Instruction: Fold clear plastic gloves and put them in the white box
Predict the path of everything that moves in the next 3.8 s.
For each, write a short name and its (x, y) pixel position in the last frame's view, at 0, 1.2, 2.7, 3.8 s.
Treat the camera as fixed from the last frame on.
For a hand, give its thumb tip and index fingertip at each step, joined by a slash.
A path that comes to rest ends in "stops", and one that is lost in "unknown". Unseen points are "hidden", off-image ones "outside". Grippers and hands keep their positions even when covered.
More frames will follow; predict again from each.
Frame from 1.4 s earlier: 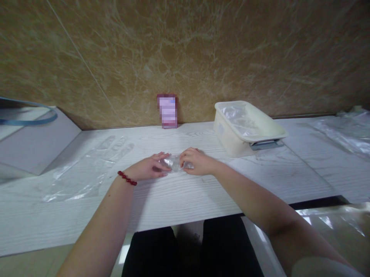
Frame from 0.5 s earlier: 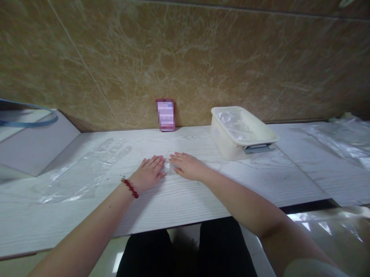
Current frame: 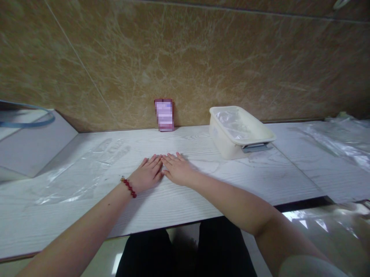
folded clear plastic glove: (163, 167) (164, 165) (171, 154) (168, 154)
left hand: (163, 172)/(164, 160) (161, 164)/(157, 164) (162, 151)/(159, 146) (161, 154)/(160, 151)
right hand: (163, 171)/(161, 159) (168, 172)/(171, 154) (181, 151)/(183, 145) (181, 154)/(180, 149)

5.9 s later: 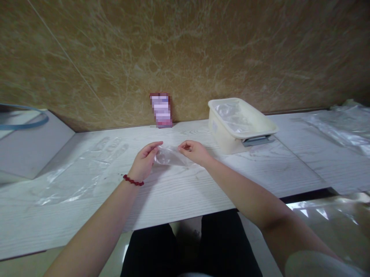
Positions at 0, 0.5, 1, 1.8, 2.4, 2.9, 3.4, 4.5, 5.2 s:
left hand: (159, 148)/(162, 143) (159, 147)/(158, 143) (160, 147)/(160, 143) (158, 151)/(159, 151) (168, 160)/(170, 150) (169, 165)/(172, 154) (168, 163)/(168, 151) (158, 157)/(155, 159) (160, 156)/(158, 156)
right hand: (178, 149)/(179, 150) (180, 153)/(180, 152) (172, 152)/(172, 151) (174, 152)/(178, 149) (173, 154)/(176, 150) (164, 149)/(164, 143) (166, 157)/(168, 148) unknown

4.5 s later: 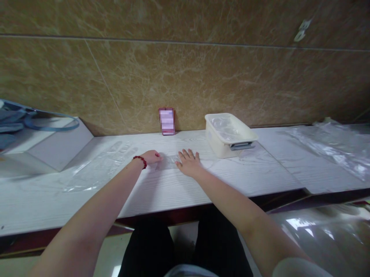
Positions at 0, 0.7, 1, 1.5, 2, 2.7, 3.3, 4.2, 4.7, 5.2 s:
folded clear plastic glove: (168, 161) (169, 161) (170, 161) (175, 159) (175, 158) (197, 154) (228, 122) (229, 124) (227, 125) (226, 125)
left hand: (162, 159)/(159, 161) (164, 157)/(163, 158) (166, 157)/(168, 155) (167, 156)/(168, 155) (168, 156)/(168, 152) (187, 151)/(188, 148) (217, 118)/(215, 117) (221, 117)/(221, 117) (218, 123)/(217, 123) (222, 132)/(216, 126)

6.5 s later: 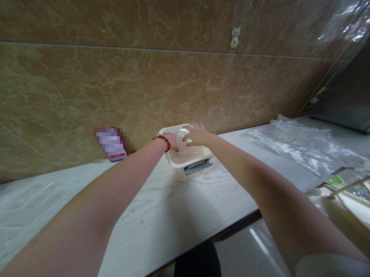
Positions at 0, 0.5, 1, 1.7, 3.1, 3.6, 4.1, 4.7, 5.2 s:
right hand: (188, 147)/(184, 142) (192, 149)/(186, 139) (195, 148)/(189, 139) (195, 147)/(194, 139) (197, 133)/(194, 131) (196, 134)/(194, 134) (186, 136)/(185, 135) (160, 148)/(160, 145) (123, 171)/(125, 170)

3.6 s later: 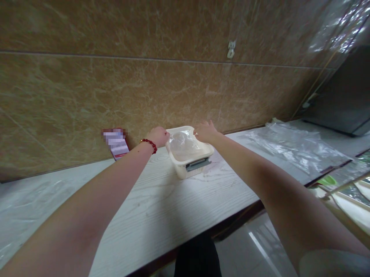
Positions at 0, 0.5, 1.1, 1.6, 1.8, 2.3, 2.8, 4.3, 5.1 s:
flat clear plastic glove: (32, 212) (32, 212) (32, 212) (32, 212) (32, 212) (32, 212) (32, 212) (41, 217) (38, 219)
left hand: (168, 134)/(166, 137) (165, 140)/(167, 143) (152, 160)/(156, 155) (120, 183)/(127, 172) (105, 196)/(112, 181) (42, 230)/(48, 209) outside outside outside
right hand: (196, 135)/(194, 135) (187, 137)/(186, 135) (165, 146)/(164, 144) (131, 167)/(132, 167) (121, 181)/(122, 180) (94, 202)/(93, 202) (71, 211)/(70, 211) (5, 256)/outside (3, 248)/outside

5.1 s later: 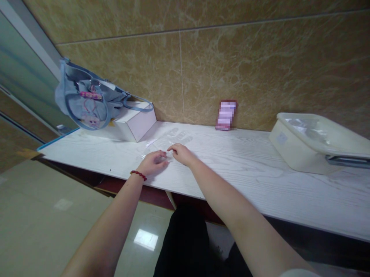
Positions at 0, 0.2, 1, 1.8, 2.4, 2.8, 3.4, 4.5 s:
flat clear plastic glove: (165, 147) (166, 147) (165, 146) (164, 146) (164, 144) (164, 144) (165, 142) (172, 150)
left hand: (167, 162)/(167, 158) (165, 158)/(165, 157) (164, 157)/(163, 157) (161, 156)/(160, 153) (159, 156)/(160, 153) (158, 156)/(159, 153) (158, 156)/(153, 146) (157, 155)/(156, 151)
right hand: (175, 152)/(167, 151) (175, 151)/(168, 151) (170, 155)/(167, 155) (169, 153)/(171, 153) (169, 151)/(169, 147) (169, 154)/(169, 154) (166, 155)/(166, 154) (183, 160)/(183, 159)

